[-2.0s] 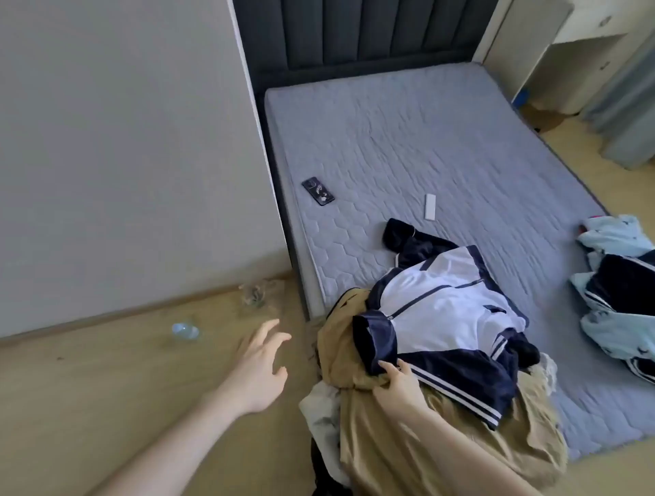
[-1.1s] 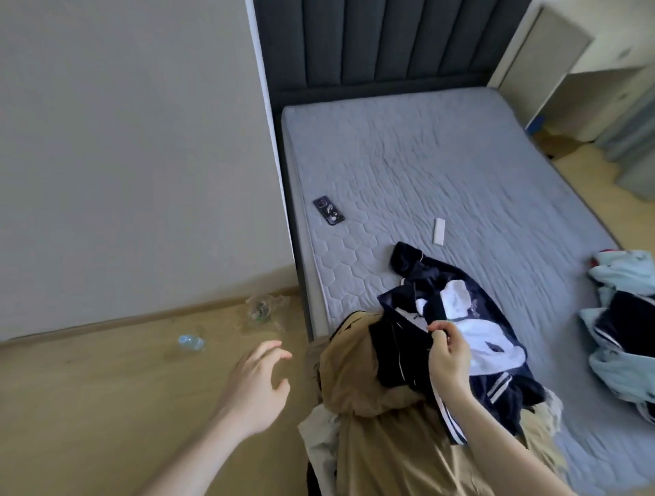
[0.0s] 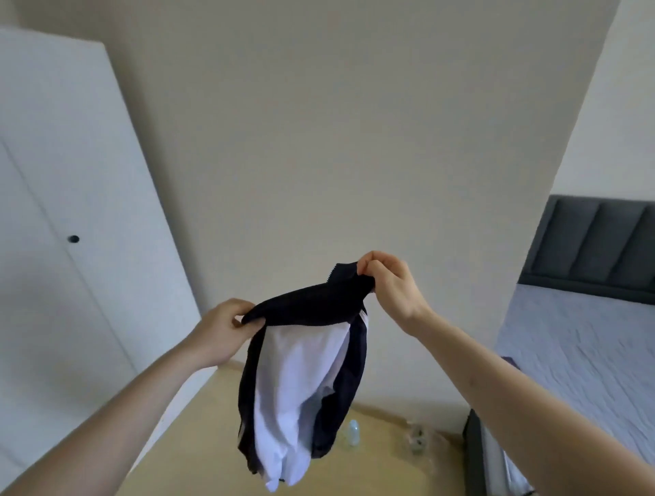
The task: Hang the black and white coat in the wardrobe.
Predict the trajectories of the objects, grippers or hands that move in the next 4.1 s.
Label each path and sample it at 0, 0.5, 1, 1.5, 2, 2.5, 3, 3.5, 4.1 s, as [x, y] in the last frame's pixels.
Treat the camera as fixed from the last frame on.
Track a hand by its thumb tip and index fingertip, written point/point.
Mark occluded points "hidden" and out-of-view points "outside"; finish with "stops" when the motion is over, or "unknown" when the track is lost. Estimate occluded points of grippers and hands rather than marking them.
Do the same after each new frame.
black and white zip-up coat: [302, 373] [156, 368] [42, 312] outside outside outside [0, 331] outside outside
left hand: [259, 320]/[265, 322] [99, 276]/[100, 296] outside outside outside outside outside outside outside
right hand: [372, 274]/[359, 279] [204, 273]/[183, 281] [54, 259]/[53, 272] outside outside outside outside outside outside

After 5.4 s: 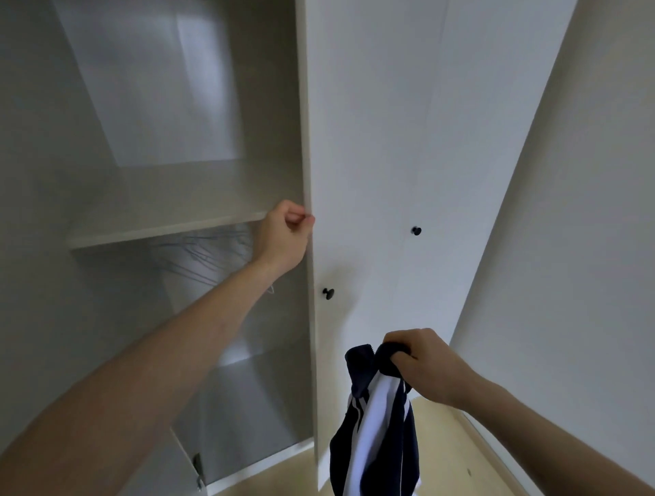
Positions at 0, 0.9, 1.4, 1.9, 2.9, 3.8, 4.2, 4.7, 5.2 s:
black and white zip-up coat: [376, 430] [464, 478] [491, 495] outside [422, 459] [355, 372] [317, 366] [312, 350] [319, 358]
white middle wardrobe door: [363, 225] [476, 228] stops
left hand: [309, 217]/[305, 216] [436, 311]/[433, 295] [416, 423]/[428, 428] [437, 430]/[442, 439] [393, 386]/[388, 392] [349, 309]/[342, 323] [319, 301]/[314, 305] [306, 293]/[304, 294] [295, 314]/[299, 318]
right hand: [401, 354]/[399, 367] [488, 389]/[485, 404] [542, 425]/[519, 438] [496, 439]/[473, 392] [394, 338]/[406, 348] [351, 273]/[351, 285] [326, 269]/[326, 282] [317, 255]/[315, 264] [324, 254]/[325, 270]

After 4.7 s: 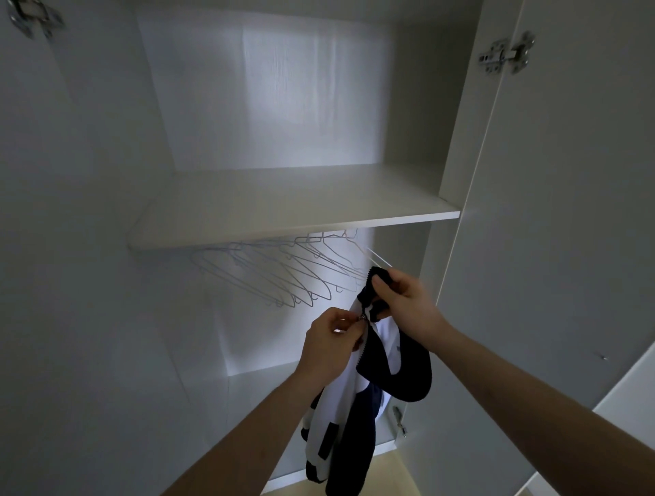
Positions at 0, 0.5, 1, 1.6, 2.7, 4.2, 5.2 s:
black and white zip-up coat: [363, 384] [370, 394] [368, 385] [325, 353] [347, 332] [274, 436] [273, 389]
white wire hanger: hidden hidden hidden [380, 260] [378, 265] [375, 385] [343, 343]
left hand: [360, 320]/[356, 320] [344, 340]/[349, 344] [361, 316]/[348, 308] [318, 292]/[320, 296] [320, 292]/[321, 296] [257, 338]/[261, 343] [282, 331]/[319, 296]
right hand: [375, 280]/[371, 288] [382, 279]/[381, 297] [354, 278]/[355, 291] [389, 286]/[393, 279] [379, 268]/[379, 276] [447, 413]/[439, 428] [378, 357]/[398, 401]

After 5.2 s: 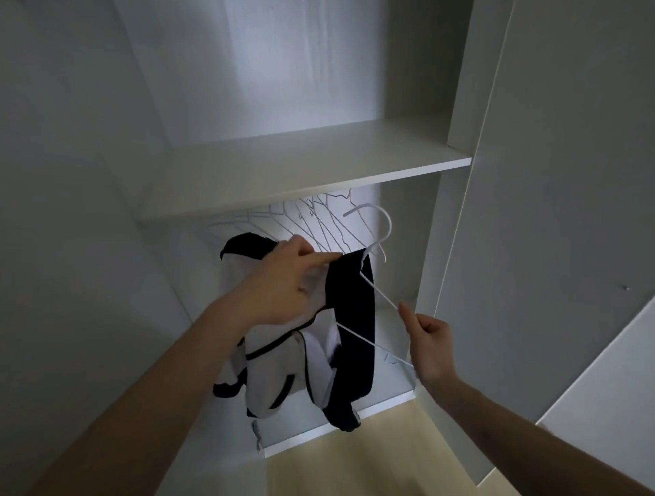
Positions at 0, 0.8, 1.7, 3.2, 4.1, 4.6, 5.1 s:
black and white zip-up coat: [302, 343] [318, 327] [371, 298] [348, 311] [346, 333] [361, 355] [364, 357]
white wire hanger: [363, 297] [388, 235] [349, 208] [350, 187] [349, 222] [369, 245] [349, 236]
left hand: [303, 289]/[337, 252] [337, 209]/[329, 219] [308, 227]/[303, 252] [310, 225]/[288, 250] [348, 318]/[344, 294] [356, 310]/[337, 327] [365, 320]/[356, 308]
right hand: [400, 306]/[422, 345] [353, 342]/[350, 358] [408, 220]/[405, 218] [343, 316]/[343, 324] [374, 302]/[375, 297] [368, 322]/[370, 304] [372, 335]/[361, 323]

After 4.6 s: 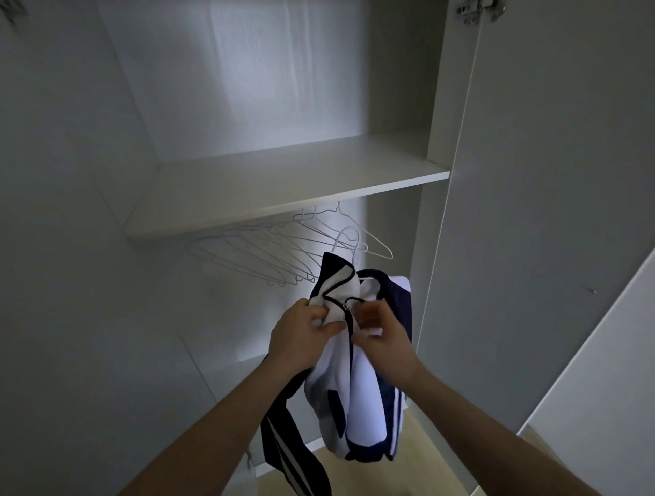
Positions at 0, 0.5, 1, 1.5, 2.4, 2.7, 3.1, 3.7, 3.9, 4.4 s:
black and white zip-up coat: [348, 363] [351, 365] [355, 382] [355, 354] [326, 387] [318, 400] [341, 405] [358, 415] [344, 415] [332, 409]
white wire hanger: [353, 256] [333, 248] [362, 265] [344, 253] [333, 279] [302, 285] [313, 317] [357, 320] [352, 312] [348, 312]
left hand: [343, 319]/[324, 336] [351, 329]/[342, 317] [348, 325]/[345, 325] [337, 313]/[338, 315] [328, 324]/[325, 332] [318, 342]/[316, 347] [308, 371]/[293, 362] [378, 401]/[353, 390] [365, 371]/[344, 369] [335, 372]/[325, 379]
right hand: [354, 331]/[356, 313] [359, 344]/[348, 332] [359, 334]/[348, 326] [356, 361]/[370, 372] [338, 351]/[349, 367] [337, 366]/[342, 374] [380, 374]/[376, 383] [362, 354]/[365, 347] [353, 342]/[356, 340] [359, 333]/[362, 342]

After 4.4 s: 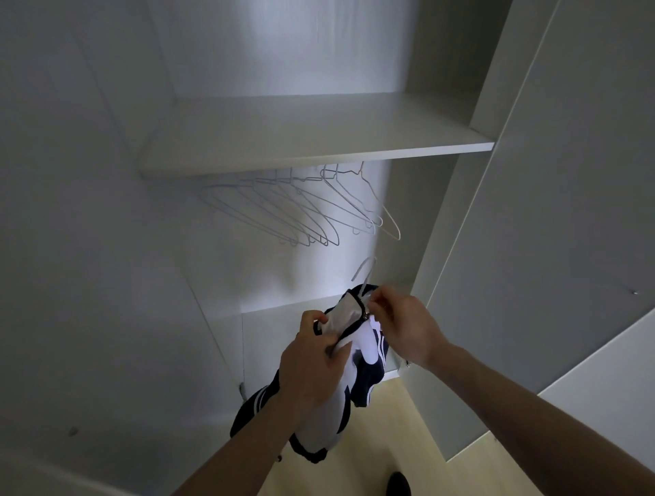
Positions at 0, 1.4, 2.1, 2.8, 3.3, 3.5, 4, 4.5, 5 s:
black and white zip-up coat: [338, 373] [322, 383] [329, 396] [326, 397] [330, 386] [331, 382] [341, 364] [355, 309] [459, 311]
white wire hanger: [365, 280] [382, 282] [382, 293] [392, 292] [363, 277] [350, 278] [365, 274] [380, 250] [437, 234]
left hand: [345, 339]/[333, 344] [343, 328]/[332, 334] [336, 347]/[326, 351] [344, 351]/[332, 354] [333, 332]/[330, 336] [339, 322]/[344, 333] [321, 318]/[319, 305] [327, 257]/[320, 247] [393, 235]/[393, 224]
right hand: [375, 303]/[377, 312] [348, 323]/[353, 328] [362, 336]/[354, 342] [379, 338]/[375, 344] [371, 312]/[371, 307] [344, 384]/[353, 361] [382, 373]/[386, 361] [419, 281]/[416, 283] [485, 267]/[476, 267]

